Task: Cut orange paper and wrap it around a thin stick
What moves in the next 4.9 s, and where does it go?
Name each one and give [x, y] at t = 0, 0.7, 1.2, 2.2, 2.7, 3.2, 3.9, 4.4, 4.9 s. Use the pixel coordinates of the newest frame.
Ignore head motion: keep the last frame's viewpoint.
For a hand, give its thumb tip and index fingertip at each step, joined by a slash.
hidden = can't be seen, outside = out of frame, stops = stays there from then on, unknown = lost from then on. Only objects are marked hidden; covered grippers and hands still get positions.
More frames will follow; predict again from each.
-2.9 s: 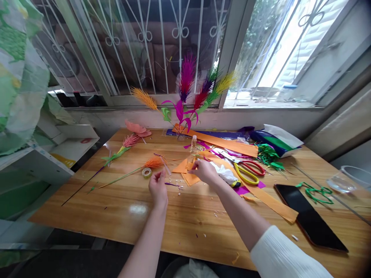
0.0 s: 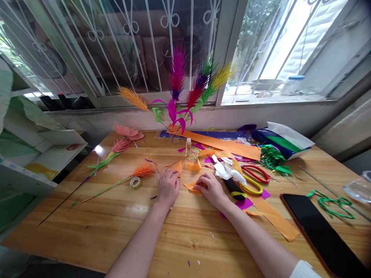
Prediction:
orange paper triangle: [192, 188] [193, 192] [201, 194] stops
white tissue sheet: [228, 171] [228, 171] [233, 170] [217, 189] [216, 198] [223, 207] [248, 173] [242, 173] [242, 173]
left hand: [176, 180]/[181, 175] [184, 192]/[191, 191] [181, 183]/[185, 179] [208, 185]/[205, 188] [207, 188]/[203, 181] [206, 187]/[204, 197] [200, 180]/[206, 185] [197, 178]/[202, 187] [196, 177]/[200, 183]
right hand: [196, 185]/[197, 186] [199, 189]/[202, 193] [230, 175]/[225, 164] [213, 189]/[212, 166] [211, 189]/[207, 192] [205, 192]/[209, 201] [218, 174]/[218, 163] [207, 184]/[201, 181] [207, 188]/[206, 180]

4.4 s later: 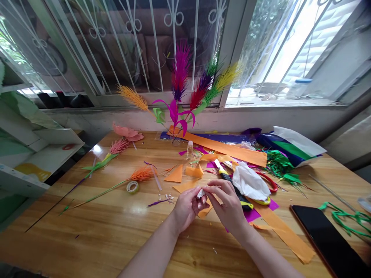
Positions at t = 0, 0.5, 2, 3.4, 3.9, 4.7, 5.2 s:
white tissue sheet: [250, 182] [250, 182] [250, 182] [250, 182] [245, 180] [228, 173] [228, 173]
small white tissue scrap: [201, 194] [199, 192] [203, 189] [199, 194] [198, 186] [196, 185] [191, 181]
left hand: [199, 187]/[205, 196] [198, 185]/[202, 191] [201, 187]/[199, 199] [198, 186]/[199, 205] [198, 186]/[198, 198] [197, 185]/[198, 198] [190, 182]/[193, 195]
right hand: [210, 193]/[204, 190] [210, 198]/[210, 189] [209, 193]/[208, 187] [205, 198]/[201, 197] [244, 172]/[246, 167] [252, 184]/[257, 179] [263, 183]/[277, 187]

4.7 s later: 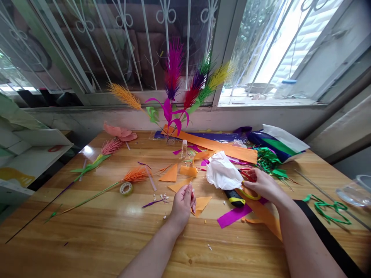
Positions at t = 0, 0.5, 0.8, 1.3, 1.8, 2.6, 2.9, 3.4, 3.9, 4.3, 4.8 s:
orange paper triangle: [202, 205] [202, 205] [202, 205] [202, 205] [202, 205] [202, 205] [202, 205] [202, 205] [202, 205] [202, 205] [191, 198]
small white tissue scrap: [191, 184] [185, 180] [179, 178] [174, 176] [174, 178] [183, 179] [182, 179] [188, 184] [193, 196] [197, 202] [193, 207]
scissors with red and yellow handles: [249, 181] [255, 177] [244, 165] [201, 191] [201, 193] [243, 175] stops
left hand: [191, 184]/[192, 197] [185, 181]/[188, 194] [179, 178]/[183, 192] [181, 179]/[177, 190] [181, 180]/[178, 191] [183, 178]/[184, 191] [181, 177]/[185, 194] [188, 183]/[189, 201] [194, 189]/[194, 205] [191, 194]/[191, 194] [190, 201]/[189, 198]
right hand: [244, 181]/[249, 176] [255, 180]/[266, 183] [240, 174]/[244, 167] [202, 203]/[204, 190] [198, 198]/[207, 195] [242, 178]/[249, 181] [239, 176]/[248, 178] [214, 183]/[213, 180] [198, 197]/[194, 197] [201, 200]/[200, 204] [199, 204]/[197, 207]

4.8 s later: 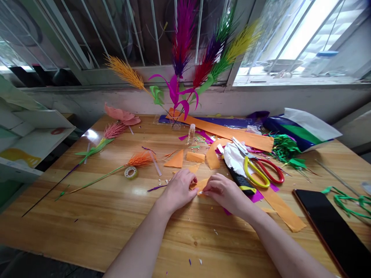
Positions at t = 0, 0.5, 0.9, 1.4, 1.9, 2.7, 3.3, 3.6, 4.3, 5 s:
left hand: [197, 188]/[196, 185] [201, 197]/[203, 195] [200, 193]/[201, 192] [198, 193]/[200, 192] [199, 192]/[202, 185] [199, 194]/[200, 194] [195, 191]/[197, 191] [192, 190]/[195, 187] [195, 202]/[197, 188] [197, 203]/[197, 185]

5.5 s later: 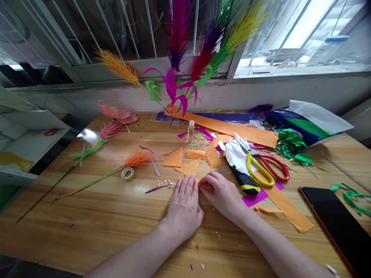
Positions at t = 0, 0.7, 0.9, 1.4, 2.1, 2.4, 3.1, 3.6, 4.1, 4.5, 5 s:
orange paper triangle: [202, 185] [203, 183] [203, 182] [202, 181] [200, 192] [202, 196] [198, 201] [200, 203] [200, 202] [197, 201] [196, 202]
left hand: [199, 205]/[199, 181] [196, 203]/[200, 181] [197, 202]/[201, 180] [196, 198]/[202, 177] [200, 185]/[206, 184] [202, 186]/[213, 184] [198, 185]/[207, 188] [198, 186]/[206, 187] [197, 187]/[206, 187] [196, 184]/[201, 185] [196, 187]/[201, 188]
right hand: [204, 187]/[203, 186] [205, 185]/[204, 182] [206, 183]/[204, 183] [206, 183]/[203, 182] [200, 195]/[192, 191] [201, 195]/[194, 198] [197, 200]/[189, 211] [197, 199]/[188, 210] [200, 199]/[190, 211] [195, 201]/[187, 214] [196, 204]/[189, 217]

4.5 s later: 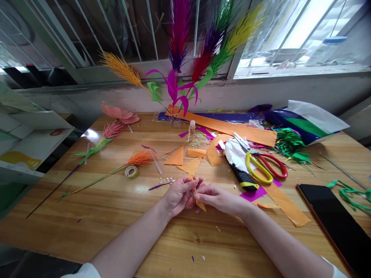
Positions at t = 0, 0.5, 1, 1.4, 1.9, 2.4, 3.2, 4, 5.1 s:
orange paper triangle: [198, 196] [197, 198] [196, 198] [201, 196] [194, 191] [193, 189] stops
left hand: [197, 181]/[202, 182] [197, 183]/[202, 184] [198, 183]/[206, 184] [197, 181]/[202, 184] [193, 178]/[197, 179] [193, 178]/[194, 177] [192, 177]/[191, 177] [191, 177]/[194, 177] [189, 176]/[190, 176]

